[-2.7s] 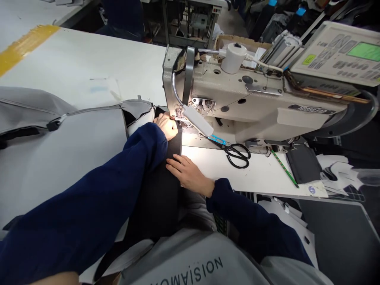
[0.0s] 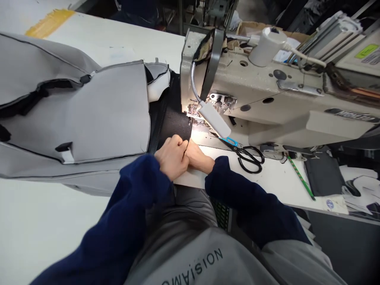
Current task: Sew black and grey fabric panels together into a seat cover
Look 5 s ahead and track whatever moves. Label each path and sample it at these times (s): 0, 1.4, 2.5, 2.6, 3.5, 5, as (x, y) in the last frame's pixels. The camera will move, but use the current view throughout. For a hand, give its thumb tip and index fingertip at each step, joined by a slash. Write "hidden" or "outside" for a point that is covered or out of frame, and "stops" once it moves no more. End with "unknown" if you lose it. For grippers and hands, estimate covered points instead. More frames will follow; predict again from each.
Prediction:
grey and black fabric seat cover: (95, 115) (112, 105) (118, 80) (117, 78) (113, 78) (113, 78)
left hand: (185, 152)/(187, 146) (176, 164)/(187, 161) (180, 135)/(187, 135) (181, 131)/(188, 132) (179, 154)/(186, 151) (190, 157)/(186, 157)
right hand: (177, 152)/(179, 154) (178, 185)/(175, 171) (179, 152)/(178, 142) (178, 148)/(177, 139) unknown

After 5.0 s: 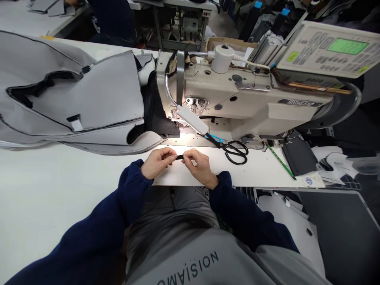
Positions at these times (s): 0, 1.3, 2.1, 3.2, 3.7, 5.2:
grey and black fabric seat cover: (100, 97) (98, 93) (102, 95) (93, 90) (74, 88) outside
small black elastic strap: (180, 157) (173, 135) (175, 135) hidden (162, 56) hidden
left hand: (179, 156)/(176, 158) (168, 131)/(168, 134) (173, 125)/(173, 116) (169, 126)/(167, 112) (156, 98)/(147, 91) (98, 279)/(105, 268)
right hand: (187, 157)/(185, 160) (178, 142)/(173, 141) (177, 144)/(174, 143) (176, 141)/(172, 138) (177, 142)/(173, 140) (150, 156)/(139, 149)

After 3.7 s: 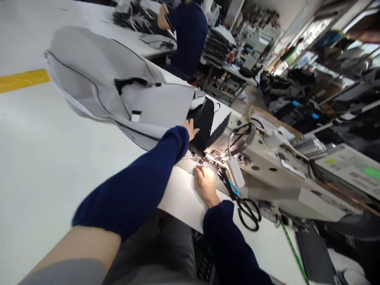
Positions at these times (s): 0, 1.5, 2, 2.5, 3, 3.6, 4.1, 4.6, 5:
grey and black fabric seat cover: (145, 99) (44, 154) (44, 144) (60, 127) (118, 135) (127, 137) (131, 134) (131, 140) (132, 136)
left hand: (196, 130)/(191, 121) outside (143, 182)/(139, 189) (157, 152)/(163, 145) (183, 159)/(186, 156) (187, 159)/(187, 155) (189, 154)/(185, 154) (189, 154)/(184, 156) (192, 156)/(190, 155)
right hand: (197, 174)/(194, 170) (181, 183)/(175, 173) (158, 169)/(157, 160) (160, 173)/(163, 163) (194, 180)/(195, 170) (160, 186)/(160, 183) (155, 192)/(153, 180) (192, 172)/(194, 161) (190, 173)/(190, 167)

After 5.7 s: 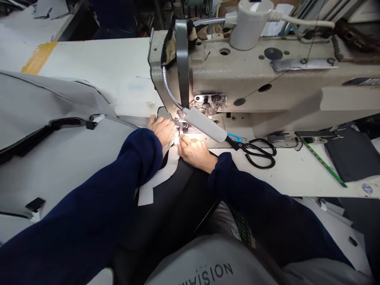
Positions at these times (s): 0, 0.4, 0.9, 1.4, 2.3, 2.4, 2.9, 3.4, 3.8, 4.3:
grey and black fabric seat cover: (77, 154) (84, 152) (85, 151) (83, 155) (85, 159) (86, 160) (91, 118) (98, 111) stops
left hand: (176, 129)/(174, 128) (181, 121)/(182, 119) (181, 120)/(180, 122) unknown
right hand: (179, 145)/(181, 140) (184, 140)/(187, 137) (185, 139)/(187, 134) (184, 142)/(185, 138) (190, 144)/(187, 138) (190, 144)/(187, 137) (185, 157)/(187, 157) (196, 155)/(197, 155) (192, 152)/(189, 148) (194, 151)/(188, 144)

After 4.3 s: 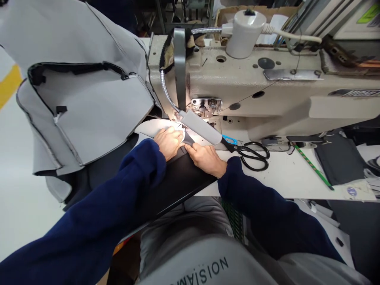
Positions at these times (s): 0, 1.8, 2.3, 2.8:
grey and black fabric seat cover: (95, 111) (107, 85) (109, 81) (107, 80)
left hand: (184, 143)/(182, 138) (183, 133)/(182, 135) (178, 138)/(180, 141) (160, 143)/(174, 133)
right hand: (191, 152)/(185, 146) (158, 142)/(163, 154) unknown

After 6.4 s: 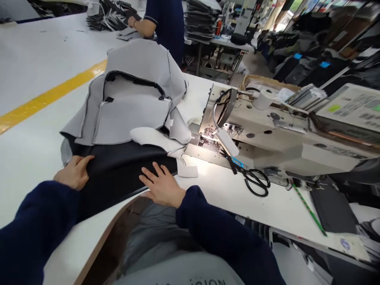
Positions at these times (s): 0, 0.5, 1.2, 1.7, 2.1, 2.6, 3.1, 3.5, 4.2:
grey and black fabric seat cover: (131, 123) (80, 182) (75, 163) (40, 218) (45, 230) (108, 168) (114, 163) (113, 163) (100, 153)
right hand: (140, 197)/(139, 179) (178, 190)/(163, 181) (149, 162)/(150, 171) (134, 171)/(140, 174) (137, 176)/(143, 177) (176, 155)/(178, 160) (177, 155)/(178, 160) (177, 154)/(179, 160) (196, 166)/(190, 159)

